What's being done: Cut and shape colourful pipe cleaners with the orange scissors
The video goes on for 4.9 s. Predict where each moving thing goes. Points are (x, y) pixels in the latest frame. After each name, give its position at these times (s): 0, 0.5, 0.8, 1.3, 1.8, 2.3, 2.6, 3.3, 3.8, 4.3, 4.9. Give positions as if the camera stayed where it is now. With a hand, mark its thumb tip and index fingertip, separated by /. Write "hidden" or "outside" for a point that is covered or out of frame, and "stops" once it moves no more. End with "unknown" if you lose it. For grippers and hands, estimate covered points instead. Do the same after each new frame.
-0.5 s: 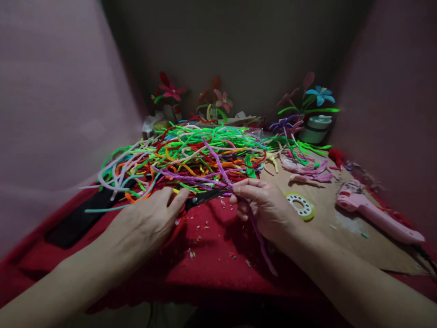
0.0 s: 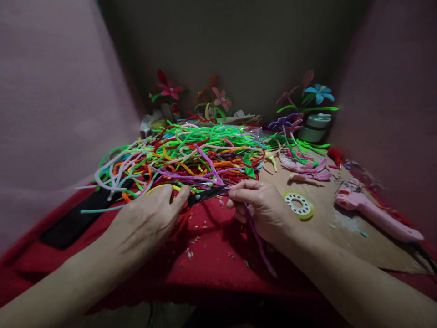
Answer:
orange and yellow scissors: (184, 204) (184, 203) (185, 203) (181, 211) (188, 221) stops
purple pipe cleaner: (240, 198) (238, 196) (238, 196) (239, 196) (236, 191) (200, 168) (194, 160) (194, 157) (228, 158) (291, 178) (319, 191)
left hand: (168, 206)/(184, 195) (165, 208)/(184, 197) (165, 210)/(186, 199) (167, 216)/(187, 208) (210, 206)/(219, 192) (188, 143)/(192, 150) (192, 149)/(195, 155) (216, 170)/(212, 175) (220, 175)/(222, 179) (184, 217)/(188, 220) (218, 205)/(220, 208)
right hand: (229, 194)/(233, 195) (229, 195)/(232, 196) (229, 195)/(231, 196) (231, 190)/(235, 191) (232, 180)/(234, 183) (223, 195)/(217, 198) (225, 191)/(224, 194) (223, 195)/(220, 199) (217, 204)/(222, 207) (222, 195)/(227, 196) (223, 195)/(226, 201)

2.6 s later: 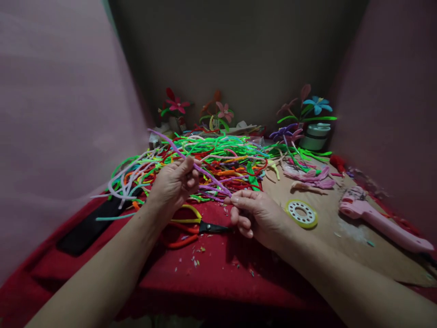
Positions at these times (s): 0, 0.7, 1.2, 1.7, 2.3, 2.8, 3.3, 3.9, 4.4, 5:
orange and yellow scissors: (195, 227) (195, 227) (195, 227) (195, 227) (195, 227) (195, 227) (195, 227) (192, 230) (198, 232) (205, 235)
purple pipe cleaner: (201, 169) (201, 167) (232, 168) (291, 186) (319, 198) (312, 217) (299, 241) (303, 206) (313, 210) (320, 223)
left hand: (199, 160)/(201, 165) (221, 178)/(217, 183) (225, 183)/(226, 187) (190, 224)/(194, 227) (223, 213)/(225, 216) (223, 212)/(227, 217) (220, 205)/(225, 215) (194, 227)/(191, 231) unknown
right hand: (230, 199)/(228, 202) (228, 202)/(225, 207) (222, 211)/(227, 215) (227, 203)/(232, 203) (228, 203)/(231, 208) (233, 207)/(230, 209) (233, 211)/(229, 214) (232, 204)/(234, 204) (235, 200)/(238, 199) (238, 200)/(239, 200)

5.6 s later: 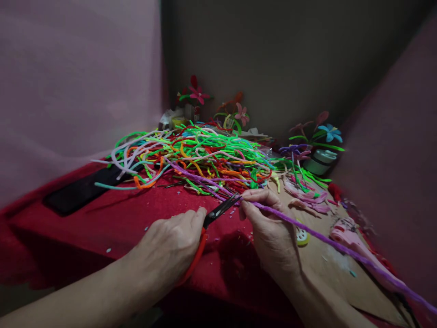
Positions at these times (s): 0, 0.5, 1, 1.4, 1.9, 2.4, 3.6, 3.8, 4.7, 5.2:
orange and yellow scissors: (202, 228) (200, 222) (195, 222) (194, 223) (200, 228) (193, 219) (198, 214) stops
purple pipe cleaner: (324, 239) (324, 229) (324, 211) (322, 210) (305, 204) (326, 215) (214, 180) (212, 181) hidden hidden
left hand: (192, 230)/(204, 217) (186, 224)/(200, 213) (183, 226)/(195, 218) (178, 228)/(192, 218) (189, 231)/(198, 228) (187, 215)/(197, 213) (167, 166)/(167, 173) (174, 168)/(174, 169) (211, 184)/(207, 188) (207, 180)/(203, 184)
right hand: (244, 200)/(246, 201) (243, 200)/(246, 200) (239, 201)/(244, 201) (237, 203)/(243, 204) (242, 202)/(249, 204) (249, 195)/(252, 197) (254, 187)/(255, 186) (249, 191)/(251, 187) (251, 184)/(251, 184) (254, 185)/(256, 181)

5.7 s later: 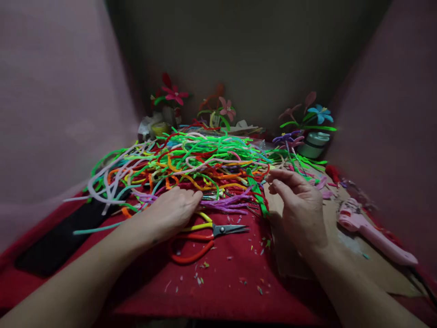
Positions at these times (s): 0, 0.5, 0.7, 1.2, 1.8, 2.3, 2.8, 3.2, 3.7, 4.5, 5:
purple pipe cleaner: hidden hidden hidden hidden hidden hidden hidden hidden (225, 147) (256, 130) (266, 128)
bunch of mostly green pipe cleaners: (210, 147) (210, 147) (210, 147) (215, 146) (217, 143) (211, 159) (204, 160) (208, 156) stops
left hand: (195, 205)/(194, 209) (204, 205)/(205, 198) (201, 203)/(204, 196) (217, 163)/(222, 130) (216, 146)/(216, 142) (211, 182)/(222, 164) (207, 188)/(219, 173) (205, 191)/(219, 174) (216, 178)/(215, 155) (224, 157)/(222, 149) (222, 145)/(222, 137)
right hand: (275, 179)/(271, 174) (224, 212)/(211, 208) (213, 218)/(201, 210) (216, 223)/(209, 217) (219, 218)/(212, 216) (231, 202)/(220, 187) (236, 188)/(227, 180) (228, 163)/(225, 155) (237, 143)/(237, 150) (306, 142)/(296, 150) (321, 140)/(319, 148)

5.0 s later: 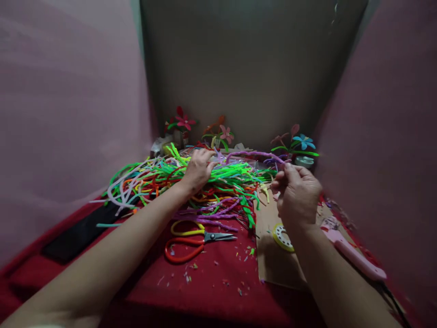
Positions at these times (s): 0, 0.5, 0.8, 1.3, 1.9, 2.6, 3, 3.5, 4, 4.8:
purple pipe cleaner: (250, 153) (244, 168) (249, 182) (242, 183) (255, 186) (265, 186) (301, 221) (307, 220) (300, 204) (302, 211)
left hand: (217, 164)/(218, 158) (214, 176)/(209, 185) (221, 192)/(212, 201) (208, 189)/(202, 197) (215, 196)/(212, 204) (216, 199)/(215, 206) (224, 207)/(220, 212) (223, 210)/(223, 211) (224, 214)/(224, 213) (228, 217)/(227, 217)
right hand: (286, 164)/(285, 170) (279, 170)/(279, 172) (291, 167)/(295, 169) (284, 171)/(286, 175) (263, 177)/(262, 181) (269, 177)/(262, 176) (232, 201)/(230, 194) (227, 205)/(225, 206) (225, 209)/(225, 216) (230, 213)/(231, 222)

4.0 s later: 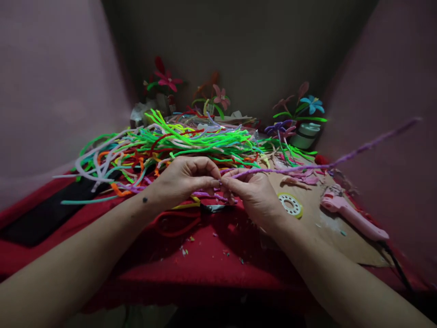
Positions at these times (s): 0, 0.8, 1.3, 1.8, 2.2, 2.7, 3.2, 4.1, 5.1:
orange and yellow scissors: (192, 211) (192, 211) (192, 211) (192, 211) (192, 211) (194, 213) (193, 204) (190, 189) (188, 190)
purple pipe cleaner: (318, 167) (316, 176) (298, 172) (325, 198) (330, 195) (327, 186) (329, 183) (317, 172) (323, 177)
left hand: (221, 185)/(221, 183) (225, 188)/(224, 188) (225, 185)/(223, 185) (225, 189)/(218, 197) (224, 187)/(216, 195) (191, 219)/(191, 214) unknown
right hand: (223, 178)/(223, 187) (228, 183)/(230, 193) (228, 184)/(232, 195) (226, 186)/(227, 195) (226, 188)/(226, 196) (229, 183)/(227, 190) (231, 177)/(230, 187) (234, 172)/(233, 181) (230, 175)/(230, 186)

